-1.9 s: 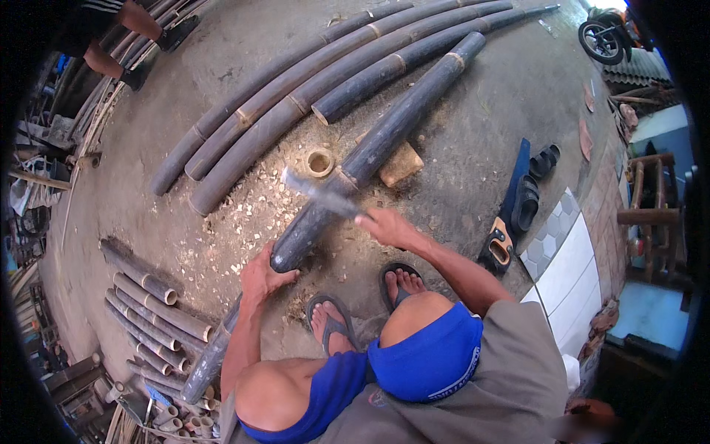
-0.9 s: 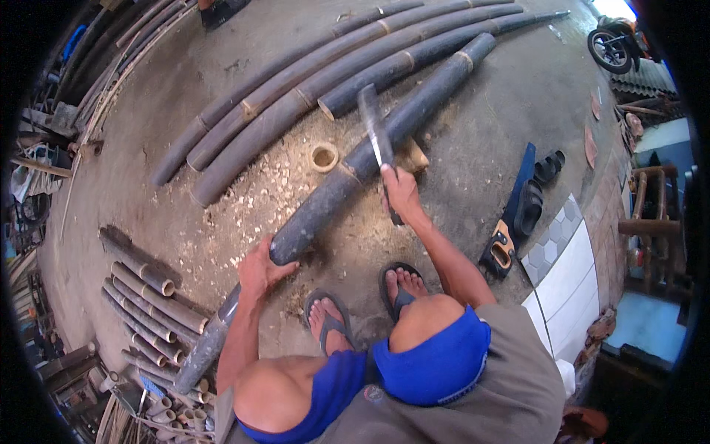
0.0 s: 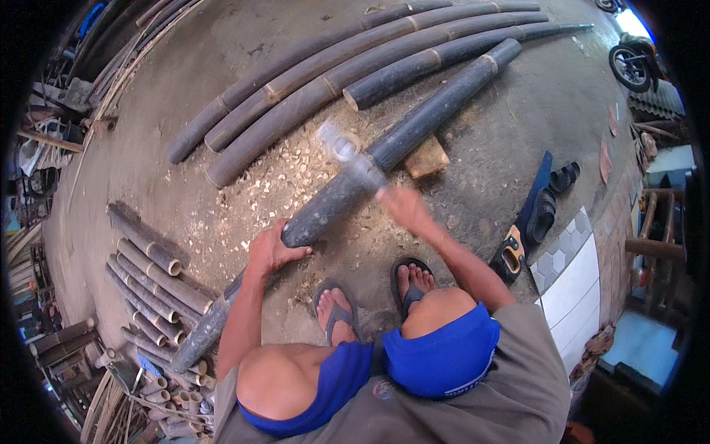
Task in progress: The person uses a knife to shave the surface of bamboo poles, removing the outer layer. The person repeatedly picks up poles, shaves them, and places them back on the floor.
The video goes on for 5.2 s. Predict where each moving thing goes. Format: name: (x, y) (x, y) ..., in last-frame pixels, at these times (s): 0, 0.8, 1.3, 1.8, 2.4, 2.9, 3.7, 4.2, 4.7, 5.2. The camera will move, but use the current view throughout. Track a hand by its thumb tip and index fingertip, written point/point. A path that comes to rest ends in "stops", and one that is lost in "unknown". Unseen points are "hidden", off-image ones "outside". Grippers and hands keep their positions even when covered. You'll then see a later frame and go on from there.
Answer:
long steel knife: (362, 166) (399, 140) (361, 175) (348, 182) (348, 177) (401, 142) (388, 142) (353, 181) (358, 176) (429, 133)
left hand: (309, 251)/(288, 220) (305, 256)/(285, 223) (305, 256)/(289, 221) (294, 253)/(272, 221) (296, 256)/(275, 220) (299, 256)/(281, 221) (297, 256)/(275, 221) (301, 262)/(278, 229) (301, 261)/(283, 230) (300, 259)/(272, 227)
right hand: (379, 195)/(394, 201) (392, 176)/(397, 191) (385, 197)/(395, 199) (372, 202)/(379, 204) (375, 191)/(383, 198) (390, 178)/(397, 190) (400, 166)/(405, 184) (384, 195)/(398, 202) (383, 200)/(395, 207) (417, 161)/(416, 181)

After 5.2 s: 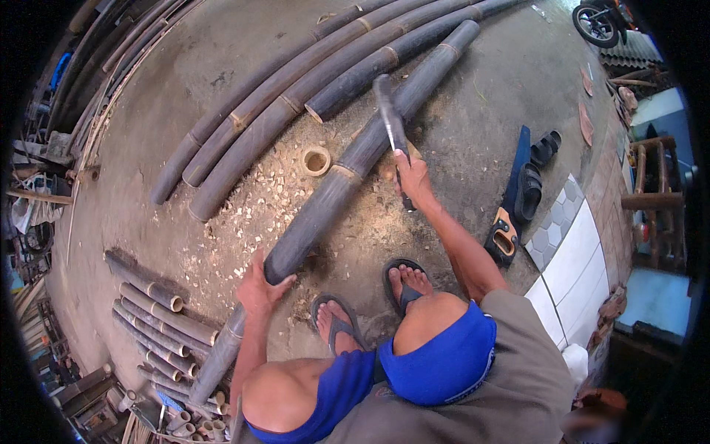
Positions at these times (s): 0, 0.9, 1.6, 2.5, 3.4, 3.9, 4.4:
long steel knife: (395, 131) (385, 138) (329, 200) (344, 167) (324, 203) (342, 163) (368, 147)
left hand: (292, 280)/(259, 253) (292, 285)/(268, 257) (286, 284)/(271, 258) (282, 289)/(258, 263) (279, 286)/(263, 260) (273, 282)/(264, 260) (274, 280)/(267, 260)
right hand: (388, 162)/(392, 182) (376, 180)/(386, 196) (362, 202)/(378, 203) (366, 180)/(377, 193) (357, 204)/(371, 205) (360, 187)/(374, 199) (362, 181)/(369, 198)

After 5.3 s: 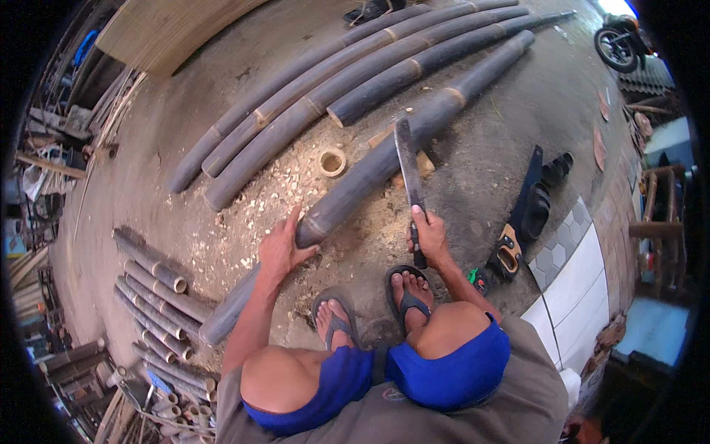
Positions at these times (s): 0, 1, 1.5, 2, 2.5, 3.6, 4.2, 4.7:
long steel knife: (410, 180) (420, 160) (384, 191) (478, 194) hidden (491, 176) stops
long dark speckled bamboo pole: (357, 184) (385, 189) stops
shorter brown bamboo pole: (268, 85) (268, 85) (268, 85) (268, 85) (308, 83) (344, 99) (349, 120) (353, 113)
brown bamboo pole with pale joints: (319, 70) (319, 70) (319, 70) (319, 70) (319, 70) (386, 99) (395, 119) (373, 127)
thick brown bamboo pole: (312, 105) (312, 105) (312, 105) (312, 105) (312, 105) (357, 170) (367, 188) (361, 182)
left hand: (316, 251)/(297, 206) (325, 269)/(306, 236) (331, 270)/(312, 236) (282, 221)/(258, 195) (273, 128)/(249, 119) (288, 166)/(267, 157) (289, 183)/(270, 171) (276, 190)/(262, 166)
right hand: (414, 206)/(412, 222) (421, 183)/(420, 202) (407, 217)/(418, 226) (465, 210)/(460, 224) (437, 141)/(449, 122) (315, 111)/(332, 104) (321, 127)/(340, 125) (497, 192)/(505, 183)

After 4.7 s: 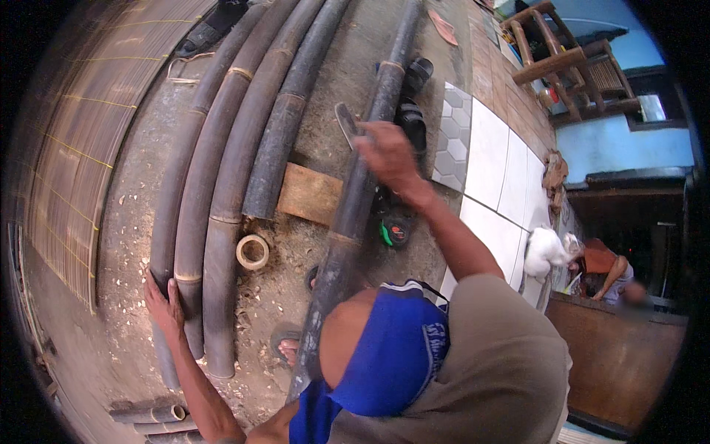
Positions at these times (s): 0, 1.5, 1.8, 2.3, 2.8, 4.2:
long steel knife: (347, 124) (347, 124) (347, 124) (347, 124) (368, 166) (309, 176)
long dark speckled bamboo pole: (345, 239) (346, 237) (333, 284) (301, 215) (313, 184) (309, 198)
shorter brown bamboo pole: (177, 166) (171, 204) stops
green and black tape measure: (394, 232) (155, 214) (115, 200) (123, 188) stops
left hand: (171, 280)/(147, 268) (329, 387)/(297, 378) (327, 390)/(295, 379) (282, 360)/(247, 342) (284, 344)/(243, 325) (282, 339)/(245, 318)
right hand: (358, 142)/(362, 127) (173, 231)/(149, 197) (124, 219)/(116, 189) (396, 192)/(401, 177) (362, 193)/(379, 177) (336, 202)/(347, 195)

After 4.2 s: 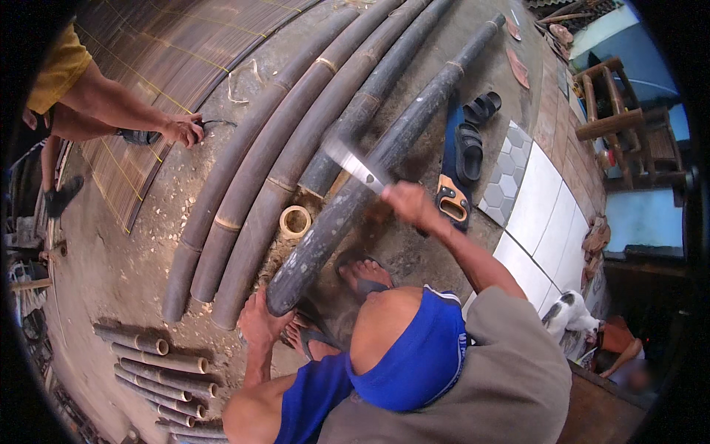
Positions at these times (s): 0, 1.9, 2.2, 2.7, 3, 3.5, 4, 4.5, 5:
long steel knife: (362, 171) (354, 178) (383, 145) (368, 144) (381, 134) (348, 175) (345, 182) (343, 175) (369, 143)
right hand: (381, 199)/(393, 197) (376, 198)/(387, 205) (380, 181)/(391, 195) (381, 173)/(388, 191) (378, 175)/(389, 186) (373, 187)/(385, 197) (372, 185)/(385, 195) (369, 198)/(379, 201) (373, 177)/(382, 188)

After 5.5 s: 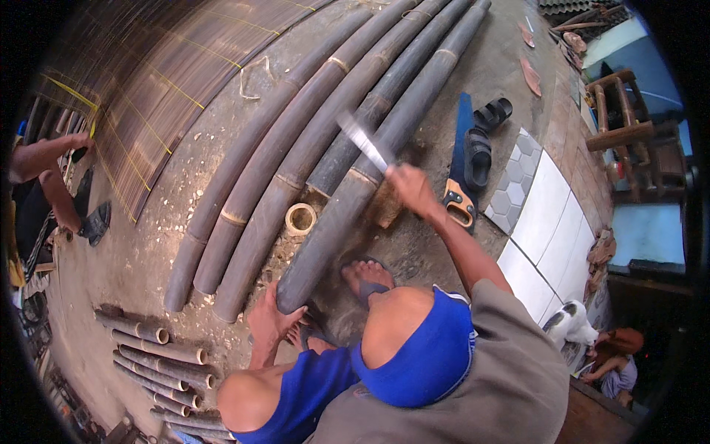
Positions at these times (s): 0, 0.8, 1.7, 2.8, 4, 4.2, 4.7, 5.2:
long steel knife: (371, 150) (354, 164) (381, 141) (356, 157) (384, 136) (339, 183) (336, 203) (375, 145)
right hand: (388, 172)/(395, 185) (382, 181)/(393, 190) (386, 174)/(394, 184) (382, 176)/(394, 186) (384, 179)/(395, 187) (376, 190)/(388, 197) (372, 198)/(386, 199) (381, 180)/(393, 192)

